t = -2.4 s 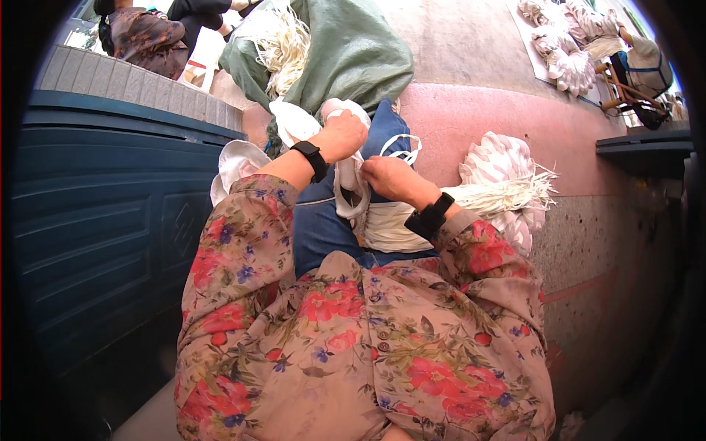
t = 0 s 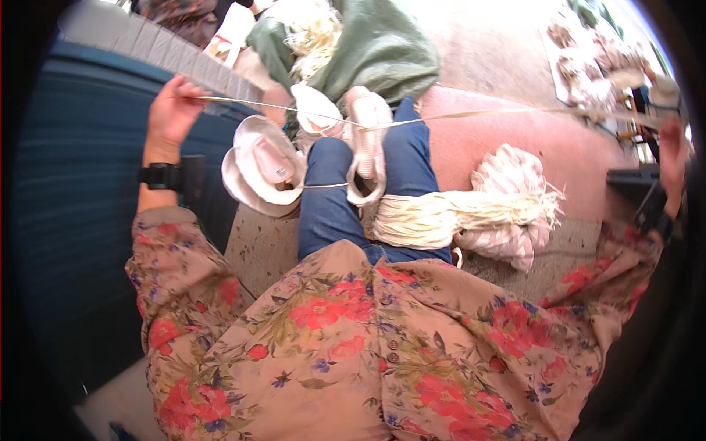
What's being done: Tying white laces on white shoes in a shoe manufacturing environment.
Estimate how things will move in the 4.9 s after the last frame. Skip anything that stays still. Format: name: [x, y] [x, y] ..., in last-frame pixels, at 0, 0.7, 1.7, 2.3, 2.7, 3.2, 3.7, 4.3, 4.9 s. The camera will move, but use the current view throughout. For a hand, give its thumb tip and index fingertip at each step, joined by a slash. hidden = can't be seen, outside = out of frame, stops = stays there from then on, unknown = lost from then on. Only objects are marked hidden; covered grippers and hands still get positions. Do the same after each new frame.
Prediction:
left hand: [181, 76]/[181, 86] [338, 144]/[345, 150] [351, 137]/[351, 142] [355, 140]/[352, 145] [355, 135]/[353, 141] [356, 140]/[355, 146] [360, 136]/[356, 141] [360, 146]/[356, 141] [375, 137]/[370, 132]

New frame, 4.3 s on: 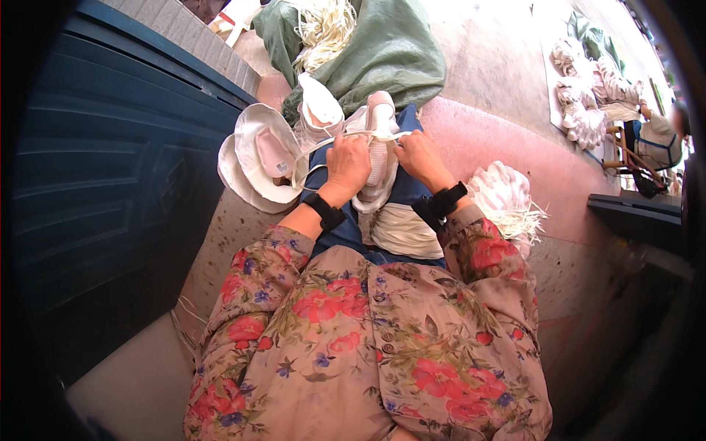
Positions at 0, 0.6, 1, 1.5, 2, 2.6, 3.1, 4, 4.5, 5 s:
white shoelace: [381, 136] [393, 138] [397, 120] [457, 149] [432, 152] [383, 144] [370, 138] [395, 142] [410, 155] [407, 145]
left hand: [370, 149]/[365, 144] [385, 142]/[381, 137] [397, 116]/[394, 105] [414, 139]/[410, 134] [394, 97]/[395, 96] [351, 141]/[345, 142] [350, 141]/[345, 141] [353, 141]/[351, 133] [405, 153]/[409, 144] [312, 65]/[323, 76]
right hand: [396, 149]/[401, 147] [398, 149]/[398, 144] [389, 152]/[389, 151] [607, 170]/[611, 168] [680, 216]/[673, 211] [374, 165]/[372, 167] [372, 151]/[374, 147] [630, 126]/[633, 150] unknown

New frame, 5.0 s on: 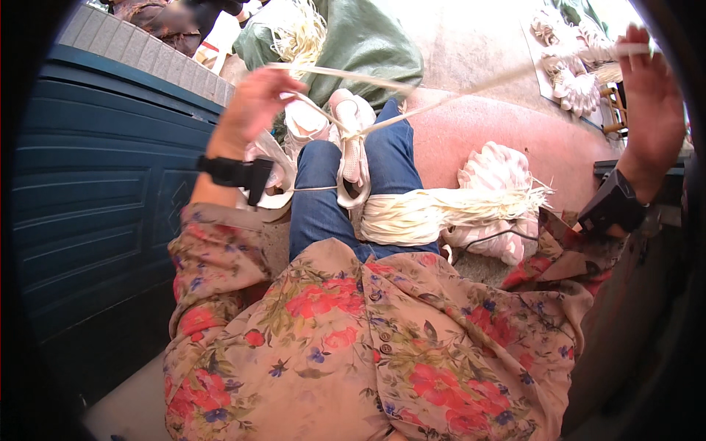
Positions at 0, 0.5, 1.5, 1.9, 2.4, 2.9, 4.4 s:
white shoelace: [356, 133] [351, 143] [350, 139] [352, 140] [353, 142] [371, 133] [400, 143]
left hand: [271, 79]/[283, 87] [234, 131]/[236, 137] [335, 148]/[336, 153] [343, 145]/[339, 145] [340, 152]/[337, 144] [357, 138]/[355, 133] [377, 129]/[382, 130]
right hand: [660, 94]/[648, 62] [427, 151]/[425, 153] [371, 145]/[375, 144] [367, 149]/[377, 150] [372, 152]/[374, 152] [371, 155]/[370, 151] unknown

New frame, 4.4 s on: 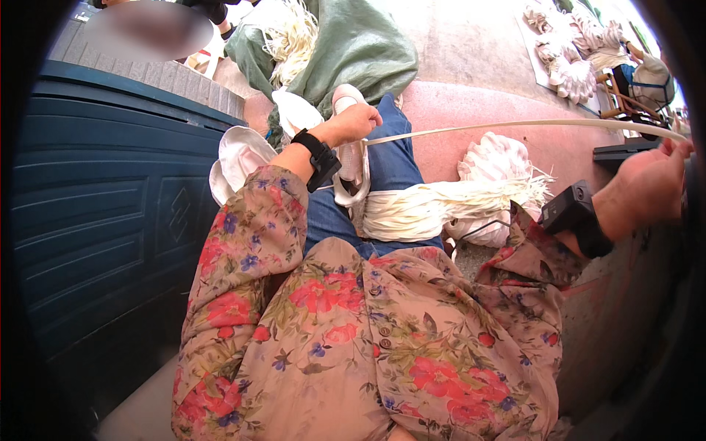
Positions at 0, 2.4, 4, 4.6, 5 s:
white shoelace: [397, 137] [380, 138] [365, 142] [371, 143] [373, 147]
left hand: [374, 124]/[379, 125] [350, 124]/[355, 123] [341, 144]/[340, 138] [347, 138]/[354, 134] [359, 150]/[364, 147]

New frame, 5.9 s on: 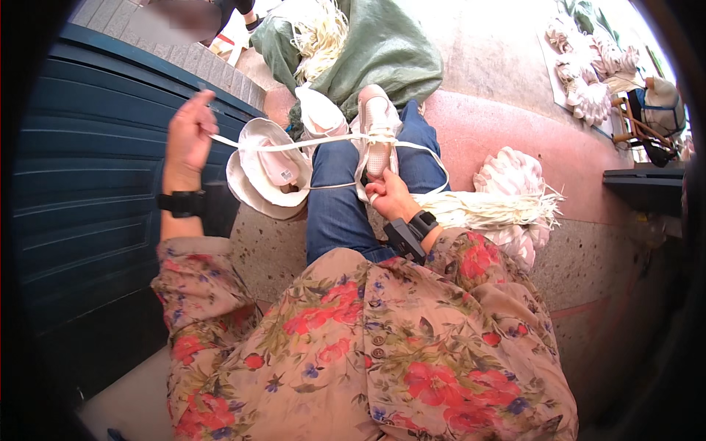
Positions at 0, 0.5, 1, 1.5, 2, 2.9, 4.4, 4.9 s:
white shoelace: [375, 138] [378, 140] [384, 145] [385, 147] [386, 146] [388, 148] [381, 149] [381, 151]
left hand: [204, 97]/[213, 95] [356, 146]/[357, 151] [365, 150]/[362, 150] [375, 160]/[376, 166] [381, 158]/[376, 161] [386, 160]/[383, 148] [376, 186]/[386, 170] [378, 187]/[386, 171]
right hand: [382, 168]/[375, 169] [387, 169]/[382, 171] [380, 178]/[380, 175] [386, 186]/[385, 185] [384, 190]/[383, 190] [382, 198]/[388, 204] [406, 156]/[405, 150] [398, 162]/[396, 159]

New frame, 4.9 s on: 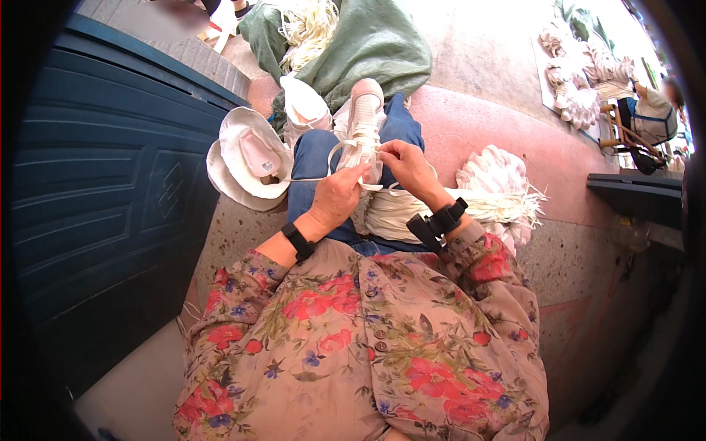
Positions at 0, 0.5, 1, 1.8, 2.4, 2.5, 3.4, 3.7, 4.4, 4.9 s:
left hand: [360, 181]/[369, 164] [364, 181]/[370, 166] [364, 182]/[369, 167] [358, 148]/[357, 152] [155, 164]/[158, 168] [167, 155]/[170, 157] [342, 149]/[335, 149] [339, 156]/[332, 158] [333, 161]/[324, 163] [291, 174]/[298, 159]
right hand: [382, 156]/[379, 153] [378, 155]/[380, 156] [371, 157]/[369, 144] [368, 151]/[366, 141] [502, 204]/[503, 199] [501, 189]/[507, 186] [379, 160]/[385, 152] [377, 159]/[385, 153] [380, 159]/[386, 156] [483, 154]/[472, 146]

